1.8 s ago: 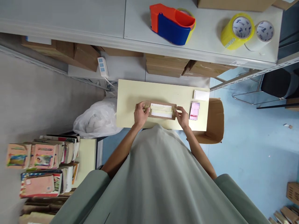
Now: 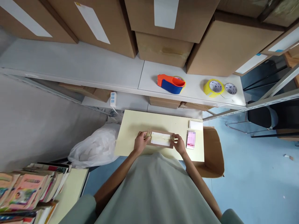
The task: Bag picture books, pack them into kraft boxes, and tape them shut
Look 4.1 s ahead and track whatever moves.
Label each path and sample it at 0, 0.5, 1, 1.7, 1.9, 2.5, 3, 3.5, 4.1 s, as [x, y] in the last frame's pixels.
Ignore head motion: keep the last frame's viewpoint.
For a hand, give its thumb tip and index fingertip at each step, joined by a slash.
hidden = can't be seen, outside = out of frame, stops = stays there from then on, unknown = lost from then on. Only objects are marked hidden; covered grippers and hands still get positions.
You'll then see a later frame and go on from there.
orange and blue tape dispenser: [171, 84] [171, 84] [171, 84] [171, 84] [171, 84] [168, 89] [160, 124] [153, 135] [162, 142]
left hand: [149, 137]/[148, 134] [148, 136]/[148, 133] [148, 136]/[148, 133] [149, 127]/[151, 124] [149, 110]/[151, 110] [127, 118]/[132, 112] [122, 128]/[122, 119] [120, 133]/[124, 135] [129, 134]/[132, 136]
right hand: [170, 140]/[173, 137] [171, 140]/[173, 137] [171, 139]/[172, 135] [170, 125]/[171, 120] [169, 94]/[172, 86] [161, 98]/[169, 92] [150, 134]/[157, 127] [145, 146]/[151, 132] [151, 143]/[161, 143]

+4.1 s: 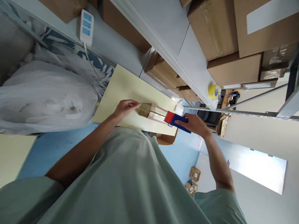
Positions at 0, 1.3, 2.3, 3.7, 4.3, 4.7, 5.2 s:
orange and blue tape dispenser: [177, 121] [164, 117] [169, 118] [167, 121] [168, 121] [169, 121] [166, 115]
left hand: [145, 106]/[141, 107] [147, 113]/[147, 110] [150, 117]/[152, 111] [152, 111]/[145, 110] [151, 111]/[145, 110] [150, 111]/[145, 110] [148, 112]/[145, 113]
right hand: [173, 121]/[181, 122] [161, 116]/[171, 118] [169, 119]/[176, 119] [172, 122]/[173, 120] [172, 123]/[173, 122] [171, 123]/[171, 123] [172, 116]/[171, 119]

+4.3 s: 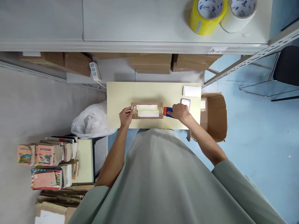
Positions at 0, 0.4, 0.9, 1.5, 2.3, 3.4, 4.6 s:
small kraft cardboard box: [147, 110] [147, 110] [149, 111] [137, 104] stops
orange and blue tape dispenser: [170, 112] [173, 111] [166, 105] [155, 113] [162, 120] [162, 111] [163, 98]
left hand: [135, 108]/[132, 108] [135, 108]/[133, 108] [134, 109]/[133, 111] [129, 116]/[125, 113] [145, 101]/[144, 93] [147, 100]/[149, 94] [147, 103]/[149, 99]
right hand: [167, 113]/[174, 111] [168, 113]/[171, 113] [165, 104]/[169, 108] [152, 115]/[158, 113] [158, 125]/[163, 122] [159, 114]/[162, 110] [162, 103]/[162, 98]

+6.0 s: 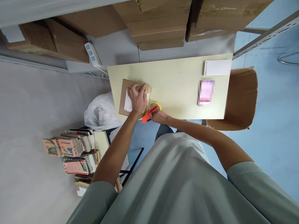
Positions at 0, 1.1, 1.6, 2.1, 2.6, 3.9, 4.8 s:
small kraft cardboard box: [134, 99] [134, 93] [134, 87] [136, 87] [135, 87] [128, 88] [107, 99]
orange and blue tape dispenser: [151, 112] [164, 96] [159, 104] [171, 86] [173, 83] [163, 80] outside
left hand: [147, 92]/[145, 84] [149, 90]/[149, 82] [152, 93]/[154, 89] [153, 93]/[154, 92] [154, 93]/[155, 92] [151, 95]/[156, 90] [70, 17]/outside
right hand: [154, 115]/[151, 113] [167, 97]/[163, 95] [161, 106]/[159, 104] [174, 89]/[172, 85] [170, 87]/[171, 81] [154, 83]/[157, 83] outside

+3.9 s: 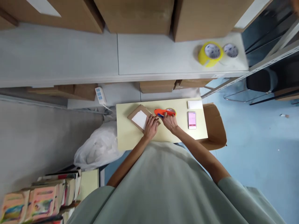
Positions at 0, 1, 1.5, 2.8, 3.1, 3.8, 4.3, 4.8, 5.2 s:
small kraft cardboard box: [143, 119] [139, 127] [145, 121] [147, 125] [157, 125] [162, 123] stops
orange and blue tape dispenser: [165, 113] [149, 61] stops
left hand: [157, 123]/[160, 120] [138, 90]/[140, 79] [142, 106]/[138, 103] [140, 125]/[136, 131] [148, 128]/[146, 129] [166, 131]/[154, 118] [189, 110]/[188, 104] [190, 109]/[188, 104] [189, 107]/[186, 102]
right hand: [160, 115]/[162, 115] [147, 64]/[151, 56] unknown

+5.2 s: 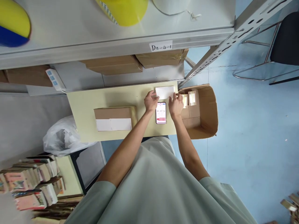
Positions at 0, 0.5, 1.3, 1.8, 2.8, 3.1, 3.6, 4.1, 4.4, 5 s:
white shipping label: [164, 93] [156, 96] [149, 95] [141, 99] [147, 141] [138, 143] [111, 156] [63, 173] [25, 164] outside
white label backing strip: hidden hidden hidden hidden hidden hidden hidden hidden [57, 139] outside
right hand: [170, 95]/[171, 95] [155, 99]/[155, 99] [158, 90]/[158, 96] [157, 90]/[157, 96] [161, 133]/[168, 133] [153, 133]/[162, 134] [122, 158]/[119, 156] [79, 165]/[80, 165] [46, 165]/[56, 165] [8, 160]/[25, 160]

